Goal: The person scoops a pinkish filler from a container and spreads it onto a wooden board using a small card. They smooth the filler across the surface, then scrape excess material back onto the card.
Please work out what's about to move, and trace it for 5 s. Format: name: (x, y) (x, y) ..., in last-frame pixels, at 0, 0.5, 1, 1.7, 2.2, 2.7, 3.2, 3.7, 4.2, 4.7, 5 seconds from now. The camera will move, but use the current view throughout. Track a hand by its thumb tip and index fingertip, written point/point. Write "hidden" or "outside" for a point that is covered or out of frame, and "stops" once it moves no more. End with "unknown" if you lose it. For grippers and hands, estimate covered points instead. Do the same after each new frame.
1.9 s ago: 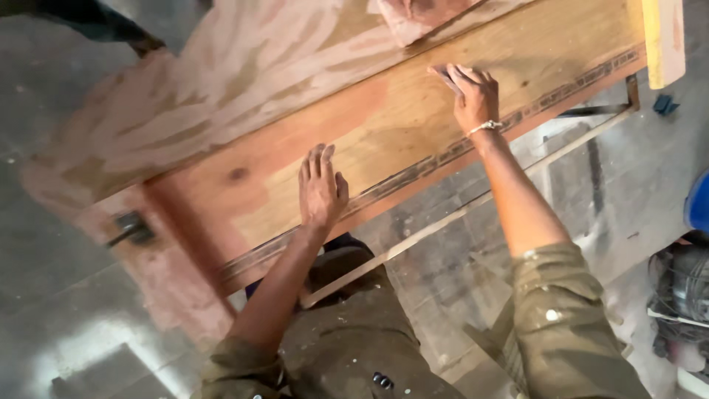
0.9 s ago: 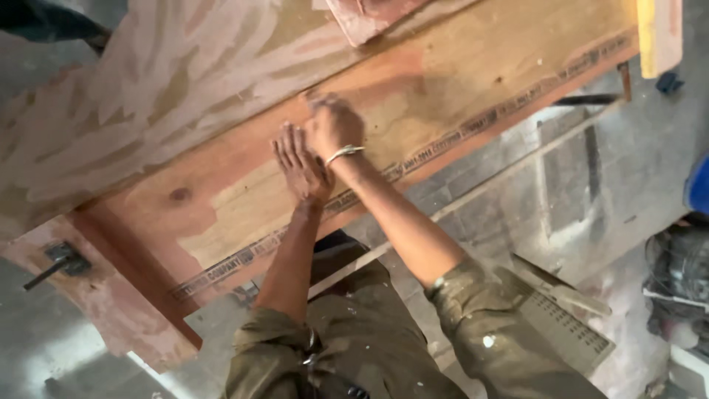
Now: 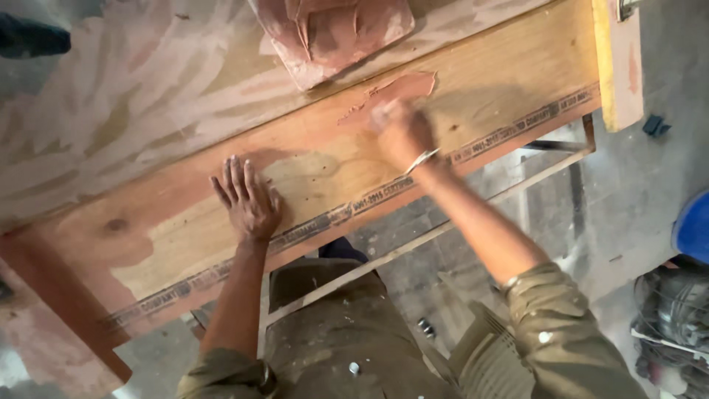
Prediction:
small scraper card: (379, 114) (325, 110) (284, 119) outside outside outside (426, 30) (453, 22) (330, 86) (472, 25) (435, 64)
left hand: (270, 189)/(248, 162) (270, 189)/(246, 160) (231, 174)/(199, 163) (341, 120)/(322, 90) (341, 114)/(320, 86) (339, 118)/(315, 88) (332, 128)/(312, 100) (340, 134)/(315, 106) (336, 136)/(310, 105) (389, 132)/(371, 97) (383, 133)/(364, 99)
right hand: (389, 125)/(383, 121) (330, 119)/(333, 115) (277, 124)/(281, 133) outside outside outside (447, 46)/(431, 25) (450, 28)/(456, 33) (342, 91)/(347, 86) (483, 51)/(471, 24) (442, 79)/(438, 74)

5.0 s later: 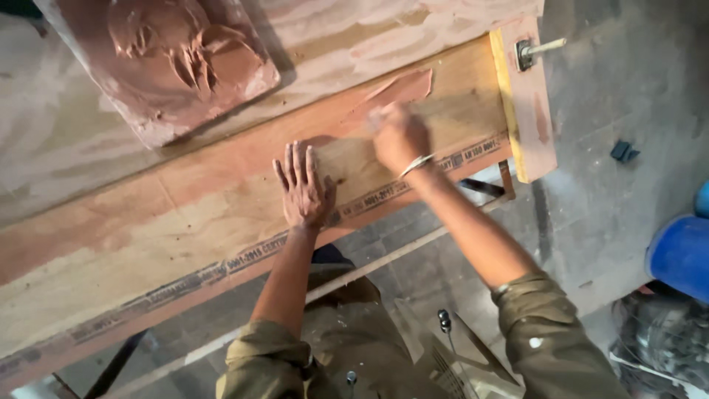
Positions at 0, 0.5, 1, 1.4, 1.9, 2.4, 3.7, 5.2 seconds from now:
small scraper card: (378, 115) (353, 97) (435, 83) (420, 102) (360, 111) (454, 63) (416, 85) (451, 121)
left hand: (330, 179)/(309, 147) (337, 176)/(314, 142) (344, 168)/(328, 136) (347, 168)/(329, 134) (349, 168)/(333, 134) (351, 166)/(336, 129) (347, 162)/(333, 126) (345, 164)/(331, 127)
right hand: (385, 129)/(382, 124) (355, 106)/(361, 105) (448, 96)/(435, 74) (423, 115)/(420, 112) (376, 113)/(385, 115) (458, 74)/(462, 75) (422, 94)/(427, 97) (438, 138)/(447, 136)

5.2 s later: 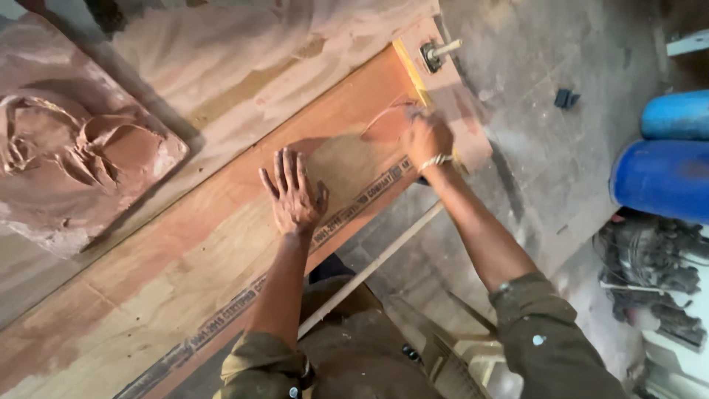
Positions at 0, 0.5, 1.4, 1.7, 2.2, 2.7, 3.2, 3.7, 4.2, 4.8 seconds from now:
small scraper card: (413, 112) (401, 117) (402, 132) (426, 132) (422, 134) (368, 178) (376, 193) (368, 197) (383, 145) (340, 204)
left hand: (322, 184)/(298, 152) (320, 183)/(296, 151) (318, 183)/(293, 152) (320, 183)/(296, 150) (316, 182)/(294, 150) (315, 182)/(291, 149) (314, 182)/(290, 148) (313, 182)/(288, 149) (253, 219)/(230, 194) (248, 203)/(230, 179)
right hand: (405, 131)/(413, 128) (403, 132)/(410, 134) (404, 159)/(398, 136) (415, 148)/(421, 145) (422, 152)/(423, 143) (383, 188)/(373, 172) (387, 196)/(384, 189) (378, 202)/(379, 189) (385, 146)/(394, 155) (349, 201)/(343, 192)

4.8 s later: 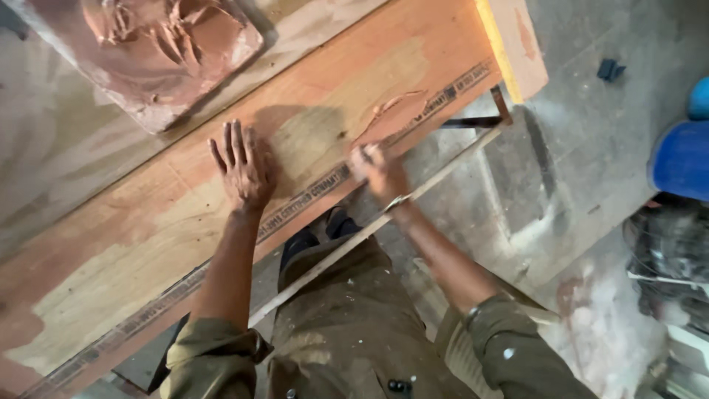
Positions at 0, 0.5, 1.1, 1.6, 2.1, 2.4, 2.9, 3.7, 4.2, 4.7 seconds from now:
small scraper card: (358, 161) (390, 108) (341, 128) outside outside (163, 24) outside (414, 41) (448, 28) (366, 78)
left hand: (265, 155)/(247, 129) (275, 154)/(259, 124) (273, 144)/(257, 116) (242, 131)/(212, 106) (233, 130)/(202, 105) (229, 133)/(198, 105) (235, 134)/(204, 107) (280, 135)/(263, 106) (280, 143)/(265, 112) (285, 134)/(269, 103)
right hand: (367, 159)/(361, 149) (406, 126)/(412, 129) (351, 138)/(349, 134) (278, 2)/outside outside (163, 12)/(176, 6) outside (432, 57)/(419, 29) (439, 34)/(446, 36) (361, 76)/(370, 81)

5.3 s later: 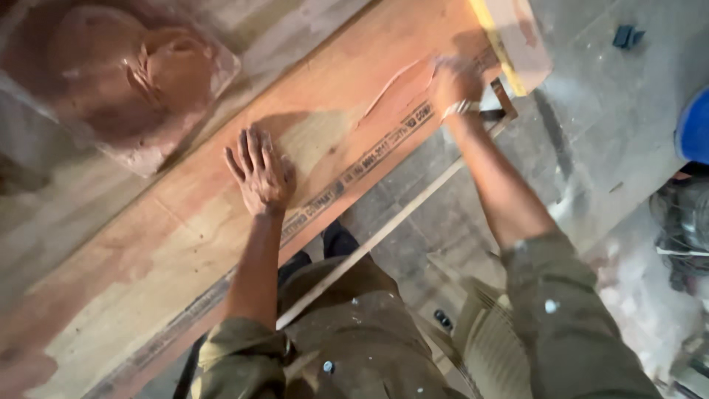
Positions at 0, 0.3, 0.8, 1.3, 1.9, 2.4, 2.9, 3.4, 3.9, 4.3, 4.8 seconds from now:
small scraper card: (439, 65) (375, 82) (366, 76) (419, 50) (372, 91) (403, 76) (335, 118) (347, 100) (284, 147) (269, 168) (274, 134)
left hand: (283, 158)/(263, 131) (287, 143)/(268, 114) (251, 169)/(237, 141) (263, 166)/(249, 139) (246, 172)/(233, 150) (253, 175)/(232, 149) (248, 170)/(229, 146) (251, 161)/(233, 136) (252, 172)/(233, 143) (220, 193)/(207, 173) (215, 192)/(195, 170)
right hand: (431, 69)/(437, 75) (380, 87)/(388, 94) (375, 93)/(362, 71) (409, 58)/(412, 66) (368, 108)/(357, 95) (399, 83)/(405, 89) (343, 129)/(332, 123) (340, 111)/(345, 116) (295, 150)/(295, 144) (283, 174)/(266, 167) (286, 136)/(290, 139)

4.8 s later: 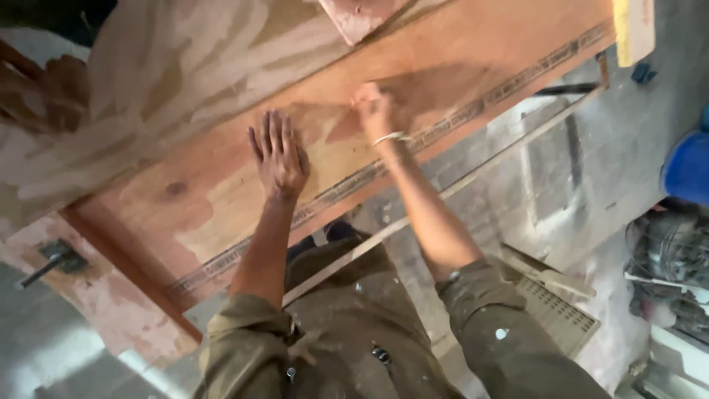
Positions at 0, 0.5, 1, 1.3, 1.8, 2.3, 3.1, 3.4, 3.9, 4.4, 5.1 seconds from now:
small scraper card: (360, 100) outside outside outside outside (411, 100) (364, 145) (430, 141) (440, 155) (393, 164) (383, 182)
left hand: (293, 143)/(282, 117) (283, 132)/(266, 102) (279, 128)/(255, 99) (277, 127)/(252, 97) (276, 128)/(254, 100) (294, 147)/(274, 115) (302, 163)/(287, 131) (301, 163)/(287, 131) (304, 158)/(291, 130) (308, 160)/(295, 131) (303, 176)/(295, 145)
right hand: (371, 105)/(373, 109) outside outside outside outside (425, 107)/(412, 86) (370, 152)/(371, 149) (428, 158)/(426, 151) (444, 166)/(444, 157) (401, 176)/(395, 164) (385, 191)/(382, 183)

